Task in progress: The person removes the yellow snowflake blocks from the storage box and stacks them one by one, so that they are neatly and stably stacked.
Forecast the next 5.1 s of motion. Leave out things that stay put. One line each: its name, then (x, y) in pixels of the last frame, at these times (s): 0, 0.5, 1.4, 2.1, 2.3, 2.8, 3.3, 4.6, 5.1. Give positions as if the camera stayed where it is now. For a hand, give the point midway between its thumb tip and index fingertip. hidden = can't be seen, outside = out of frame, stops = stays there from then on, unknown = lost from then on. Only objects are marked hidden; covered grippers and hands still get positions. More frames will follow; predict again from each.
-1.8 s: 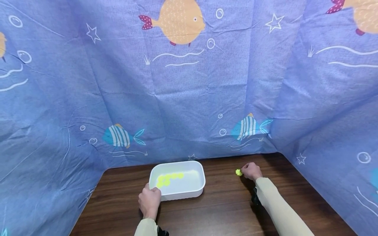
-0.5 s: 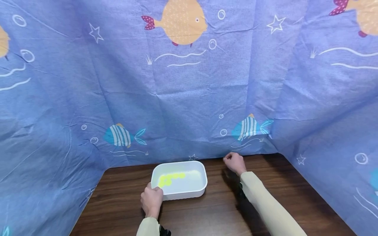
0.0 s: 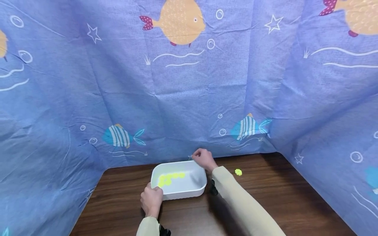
yellow snowflake block: (181, 175) (181, 175) (186, 175) (185, 179) (188, 167) (219, 150) (238, 162) (238, 170) (238, 171)
right hand: (193, 159) (183, 175) (188, 179) (188, 176) (190, 168) (221, 151) (244, 165) (244, 172) (244, 172)

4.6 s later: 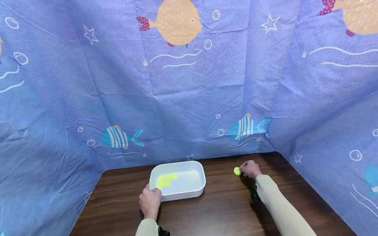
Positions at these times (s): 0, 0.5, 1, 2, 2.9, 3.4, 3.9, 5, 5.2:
yellow snowflake block: (174, 176) (174, 176) (174, 176) (174, 176) (174, 176) (180, 176) (182, 177) (217, 153) (227, 156)
right hand: (242, 172) (243, 172) (241, 173) (238, 165) (175, 175) (183, 182) (184, 180) (220, 153) (230, 156)

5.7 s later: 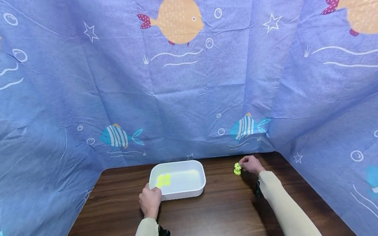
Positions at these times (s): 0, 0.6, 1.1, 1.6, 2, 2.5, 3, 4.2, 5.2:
yellow snowflake block: (167, 182) (167, 182) (167, 182) (167, 182) (167, 182) (167, 182) (167, 182) (167, 182) (176, 180)
right hand: (241, 166) (241, 169) (241, 169) (240, 172) (240, 171) (240, 172) (240, 171) (172, 173) (177, 184)

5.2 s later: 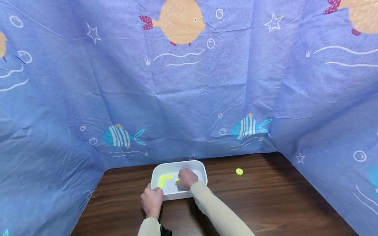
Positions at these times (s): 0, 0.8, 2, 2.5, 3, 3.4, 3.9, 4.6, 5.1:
yellow snowflake block: (178, 180) (181, 182) (225, 157) (238, 165) (239, 169) stops
right hand: (178, 183) (182, 184) (227, 157) (242, 166) (244, 170) stops

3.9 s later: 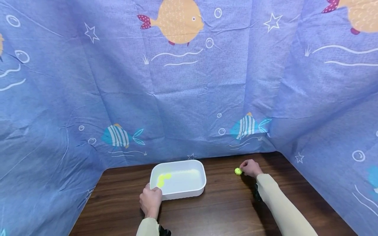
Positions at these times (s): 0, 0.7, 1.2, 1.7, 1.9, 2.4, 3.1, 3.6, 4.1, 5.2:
yellow snowflake block: (168, 176) (168, 176) (168, 176) (168, 176) (168, 176) (168, 176) (175, 176) (182, 175) (183, 176) (191, 162)
right hand: (242, 171) (241, 171) (241, 172) (228, 158) (209, 158) (173, 179) (178, 185) (182, 179) (186, 180) (192, 162)

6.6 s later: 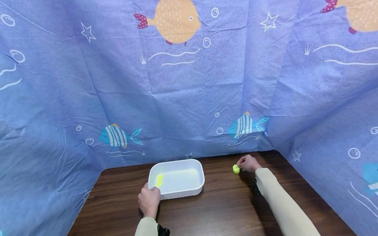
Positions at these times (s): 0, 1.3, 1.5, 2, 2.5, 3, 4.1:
yellow snowflake block: (159, 184) (159, 184) (159, 184) (159, 184) (159, 184) (159, 184) (182, 176)
right hand: (240, 168) (240, 169) (240, 169) (240, 169) (222, 154) (176, 171) (187, 181)

